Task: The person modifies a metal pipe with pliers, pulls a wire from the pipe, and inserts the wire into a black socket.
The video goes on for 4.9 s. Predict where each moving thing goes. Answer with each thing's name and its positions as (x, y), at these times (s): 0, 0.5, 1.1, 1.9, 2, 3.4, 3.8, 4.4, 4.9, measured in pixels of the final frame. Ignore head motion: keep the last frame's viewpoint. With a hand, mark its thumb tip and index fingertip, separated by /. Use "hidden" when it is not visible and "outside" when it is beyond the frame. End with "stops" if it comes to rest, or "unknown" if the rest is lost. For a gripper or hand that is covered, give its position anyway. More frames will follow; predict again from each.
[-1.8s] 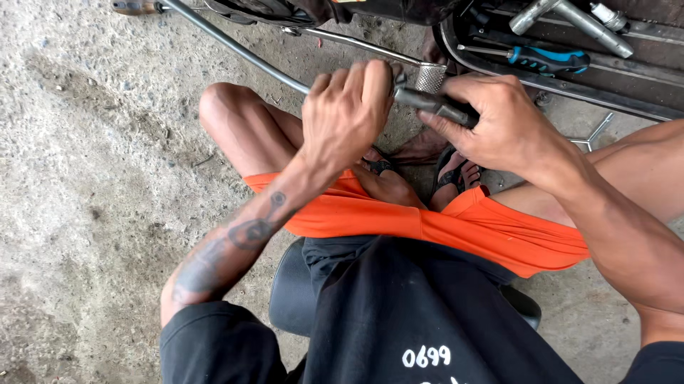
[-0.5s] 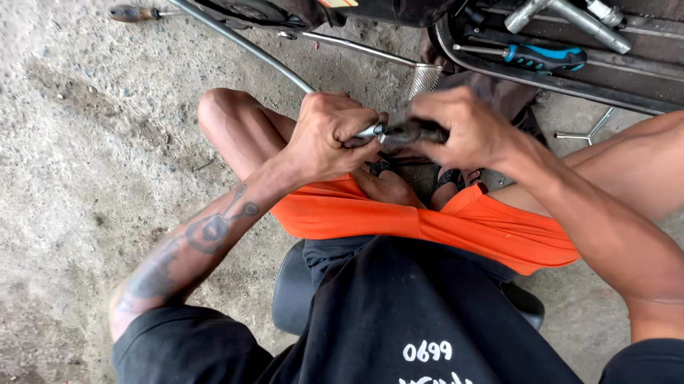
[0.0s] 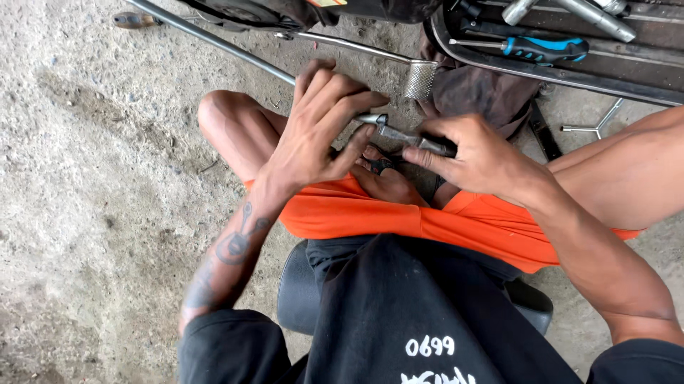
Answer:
black-handled pliers: (427, 143) (438, 144) (440, 160) (425, 158) (425, 158) (419, 149) (390, 172) (406, 143) (408, 138)
long gray pipe-like cable: (237, 52) (244, 48) (234, 47) (227, 52) (227, 52) (240, 51) (248, 47) (219, 42) (228, 42)
left hand: (371, 126)/(382, 99) (370, 116)/(382, 104) (364, 128)/(377, 115) (361, 125)/(370, 114) (360, 123)/(373, 116) (363, 122)/(373, 110) (342, 127)/(357, 108) (350, 110)/(342, 96) (357, 112)/(351, 104)
right hand: (405, 154)/(417, 156) (420, 146)/(426, 113) (425, 179)/(421, 184) (430, 172)/(404, 125) (425, 169)/(400, 135) (403, 168)/(381, 161) (397, 194)/(380, 224) (385, 157)/(366, 148) (391, 150)/(400, 144)

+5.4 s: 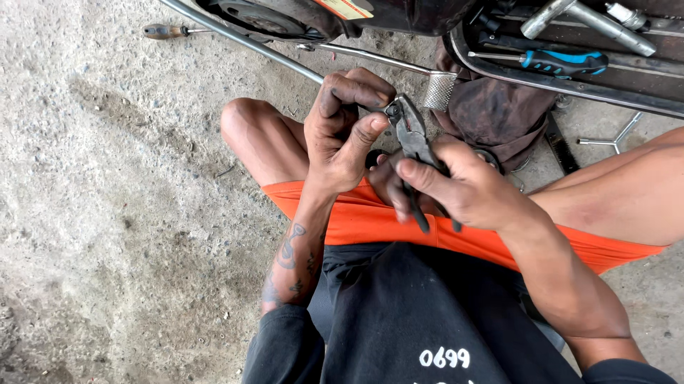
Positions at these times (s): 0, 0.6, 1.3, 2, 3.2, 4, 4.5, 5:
black-handled pliers: (421, 158) (426, 150) (440, 136) (427, 187) (421, 161) (422, 186) (421, 165) (454, 131)
long gray pipe-like cable: (267, 52) (265, 58) (283, 51) (283, 64) (269, 63) (276, 66) (266, 68) (258, 66)
left hand: (380, 119)/(376, 105) (390, 122)/(385, 114) (378, 156)/(340, 84) (377, 161)/(352, 131) (379, 134)/(372, 122) (366, 152)/(362, 138) (376, 128)/(387, 110) (393, 95)/(396, 76)
right hand: (402, 168)/(375, 181) (406, 168)/(428, 176) (407, 147)/(424, 140) (418, 227)/(435, 226) (407, 181)/(421, 189) (425, 193)/(434, 227) (397, 187)/(404, 201) (436, 141)/(441, 138)

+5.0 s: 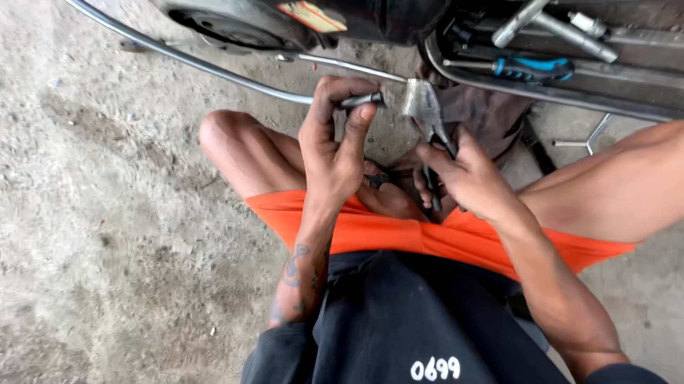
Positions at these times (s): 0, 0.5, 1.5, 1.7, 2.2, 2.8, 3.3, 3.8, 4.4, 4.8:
black-handled pliers: (436, 137) (404, 143) (395, 126) (394, 126) (387, 118) (394, 129) (394, 132) (384, 132) (390, 137) (386, 149)
long gray pipe-like cable: (235, 78) (250, 76) (242, 88) (242, 89) (245, 91) (246, 92) (243, 94) (236, 95) stops
left hand: (372, 103)/(374, 85) (371, 95)/(377, 87) (363, 101)/(370, 75) (364, 105)/(364, 83) (366, 102)/(363, 85) (372, 107)/(366, 103) (364, 114)/(358, 109) (354, 118)/(355, 112) (354, 139)/(357, 135) (338, 140)/(351, 141)
right hand: (419, 147)/(423, 144) (398, 175)/(386, 168) (384, 165)/(366, 153) (382, 163)/(364, 150) (382, 155)/(362, 140) (390, 165)/(382, 160) (389, 158)/(389, 161) (356, 143)/(370, 143) (350, 136)/(374, 145) (381, 151)/(397, 159)

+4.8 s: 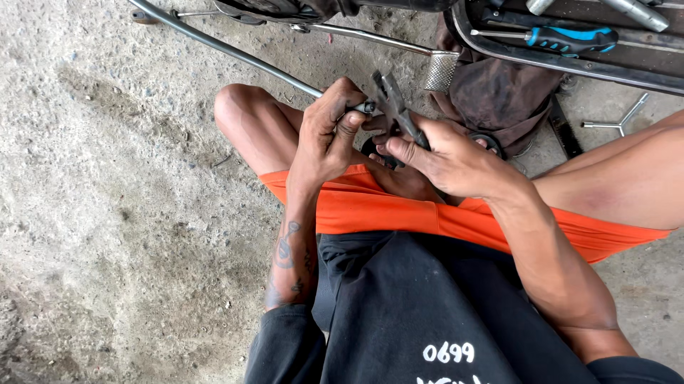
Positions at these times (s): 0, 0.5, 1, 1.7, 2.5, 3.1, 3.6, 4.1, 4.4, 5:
black-handled pliers: (406, 126) (399, 138) (398, 138) (398, 147) (398, 136) (396, 137) (412, 122) (403, 124) (407, 125) (416, 120)
long gray pipe-like cable: (254, 62) (264, 68) (264, 69) (256, 71) (253, 77) (254, 75) (259, 60) (250, 62) stops
left hand: (359, 113)/(372, 115) (353, 121)/(359, 133) (360, 124)/(360, 131) (358, 129)/(364, 121) (368, 114)/(363, 105) (367, 114)/(359, 104) (369, 99)/(378, 99) (366, 103)/(374, 103) (364, 106)/(371, 108) (361, 121)/(368, 114)
right hand: (401, 128)/(418, 137) (391, 158)/(399, 167) (372, 157)/(405, 175) (385, 168)/(399, 184) (387, 172)/(388, 169) (372, 158)/(382, 187) (392, 145)/(379, 140) (398, 155)/(402, 160) (386, 144)/(399, 174) (385, 134)/(393, 155)

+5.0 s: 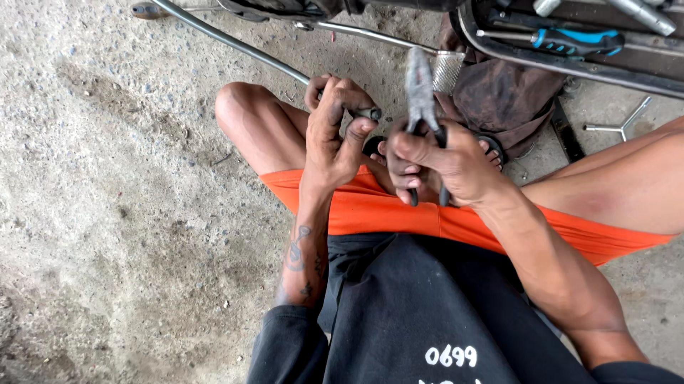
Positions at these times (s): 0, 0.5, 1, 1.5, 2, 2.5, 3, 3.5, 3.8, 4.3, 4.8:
black-handled pliers: (424, 119) (409, 132) (404, 125) (407, 127) (411, 126) (403, 137) (408, 146) (410, 155) stops
long gray pipe-like cable: (261, 55) (253, 57) (255, 56) (260, 59) (263, 55) (257, 65) (258, 70) (266, 72) (268, 73) (261, 73) (253, 67)
left hand: (369, 119)/(376, 113) (369, 103)/(383, 85) (380, 93)/(380, 75) (386, 101)/(385, 89) (375, 103)/(383, 95) (345, 141)/(350, 140) (355, 149)/(345, 148) (355, 158)/(355, 165) (347, 162)/(346, 168) (353, 155)/(371, 160) (368, 122)/(373, 107)
right hand: (393, 133)/(400, 154) (400, 151)/(378, 124) (385, 141)/(369, 135) (384, 152)/(381, 168) (374, 142)/(404, 172) (394, 167)/(382, 153) (408, 169)/(379, 127) (411, 182)/(385, 164) (402, 182)/(363, 149) (379, 181)/(392, 172) (384, 165)/(401, 175)

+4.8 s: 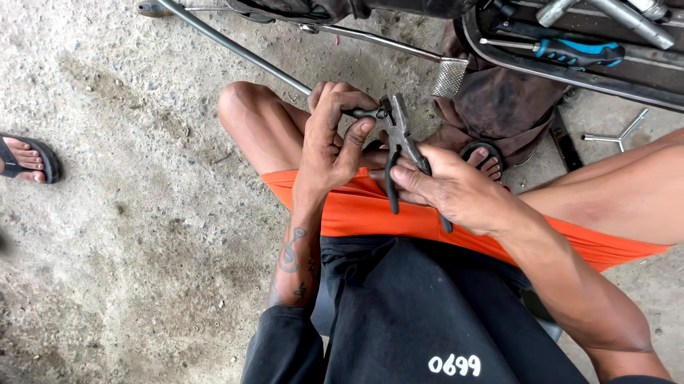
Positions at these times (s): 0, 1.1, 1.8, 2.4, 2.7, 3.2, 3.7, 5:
black-handled pliers: (406, 151) (402, 134) (445, 99) hidden hidden hidden (573, 33) (573, 33)
long gray pipe-like cable: (259, 62) (267, 49) (278, 53) outside outside (288, 7) (273, 15) (272, 44)
black L-shaped socket cap: (503, 9) (503, 9) hidden hidden hidden hidden (505, 76) (469, 78)
left hand: (371, 120)/(376, 106) (376, 109)/(372, 105) (397, 110)/(395, 106) (495, 51)/(499, 39) (487, 49)/(500, 27) (447, 57)/(457, 43) (440, 67)/(445, 56) (418, 90)/(420, 87)
right hand: (385, 164)/(402, 174) (393, 160)/(402, 166) (412, 105)/(410, 103) (530, 39)/(543, 3) (528, 41)/(539, 6) outside (536, 74)/(503, 46) (464, 86)/(463, 66)

